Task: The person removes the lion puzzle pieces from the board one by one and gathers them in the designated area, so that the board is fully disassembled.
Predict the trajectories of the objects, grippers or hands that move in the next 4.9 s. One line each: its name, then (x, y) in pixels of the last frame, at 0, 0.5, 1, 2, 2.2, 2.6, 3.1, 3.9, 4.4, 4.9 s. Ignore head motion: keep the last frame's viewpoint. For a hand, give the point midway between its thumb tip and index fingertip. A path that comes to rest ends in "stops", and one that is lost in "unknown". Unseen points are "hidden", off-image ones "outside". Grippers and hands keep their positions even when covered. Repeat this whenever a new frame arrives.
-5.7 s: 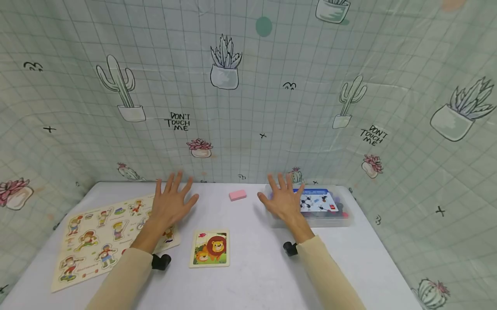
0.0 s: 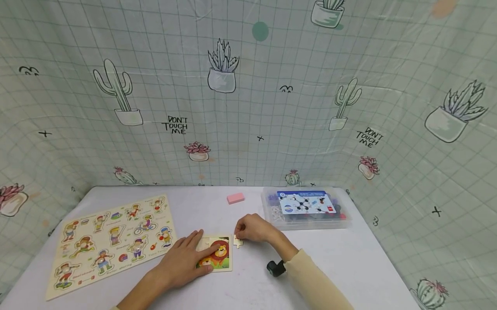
right hand: (238, 235) (238, 235) (238, 235) (238, 235) (238, 235) (223, 234) (215, 238) stops

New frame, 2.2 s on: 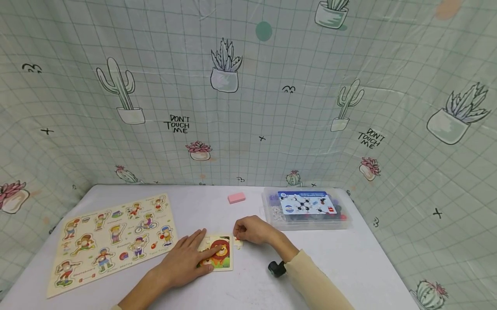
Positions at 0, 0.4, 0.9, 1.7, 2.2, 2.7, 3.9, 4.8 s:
cream jigsaw piece with brown mane edge: (215, 240) (215, 240) (215, 240) (215, 240) (215, 240) (215, 239) (230, 233) (251, 241)
right hand: (239, 235) (224, 233) (216, 237) (217, 236) (216, 236) (215, 234) (232, 230) (252, 236)

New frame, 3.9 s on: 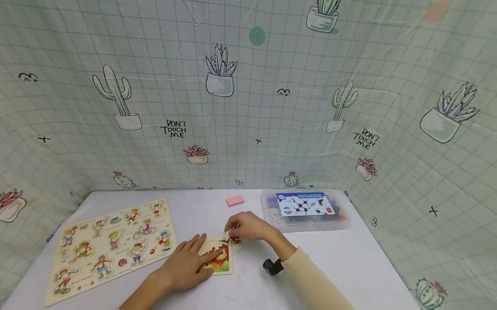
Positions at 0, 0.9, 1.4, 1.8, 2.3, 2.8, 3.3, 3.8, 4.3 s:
cream jigsaw piece with brown mane edge: (228, 236) (249, 243) stops
right hand: (230, 232) (250, 238) stops

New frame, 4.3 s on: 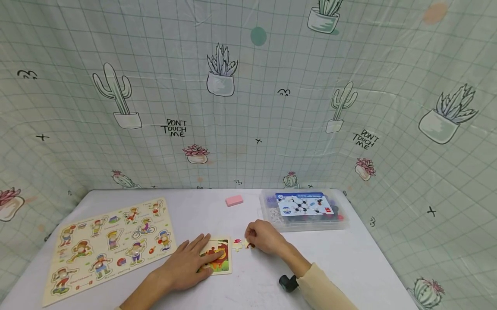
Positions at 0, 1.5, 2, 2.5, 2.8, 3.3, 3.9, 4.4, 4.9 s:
jigsaw piece with mane and green leaf: (223, 244) (223, 244) (223, 244) (222, 242) (222, 243) (222, 244) (236, 239) (258, 242) (264, 244)
right hand: (249, 236) (224, 245) (223, 246) (223, 241) (224, 239) (221, 240) (237, 233) (261, 236) (268, 240)

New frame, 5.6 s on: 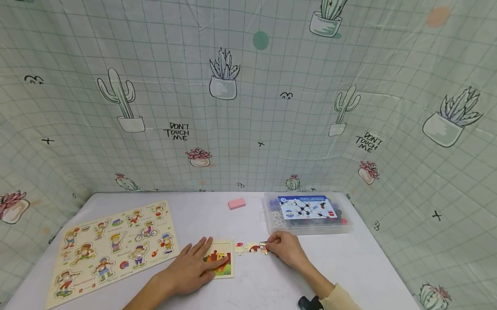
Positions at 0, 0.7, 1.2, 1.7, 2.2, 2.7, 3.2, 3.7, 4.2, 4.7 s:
right hand: (268, 243) (269, 243) (268, 245) (266, 244) (267, 243) (256, 242) (223, 245) (212, 253) stops

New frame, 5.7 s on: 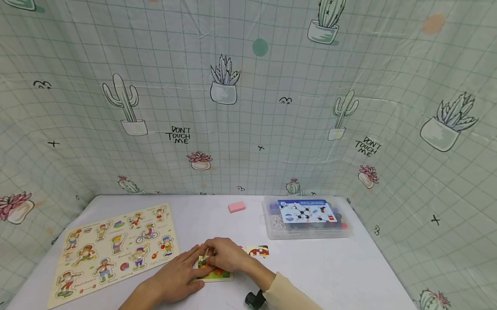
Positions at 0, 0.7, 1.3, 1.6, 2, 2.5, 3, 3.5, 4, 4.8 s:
green and orange jigsaw piece: (203, 260) (203, 259) (222, 251) (238, 256) (241, 264) stops
right hand: (207, 256) (208, 255) (227, 244) (241, 249) (244, 258) stops

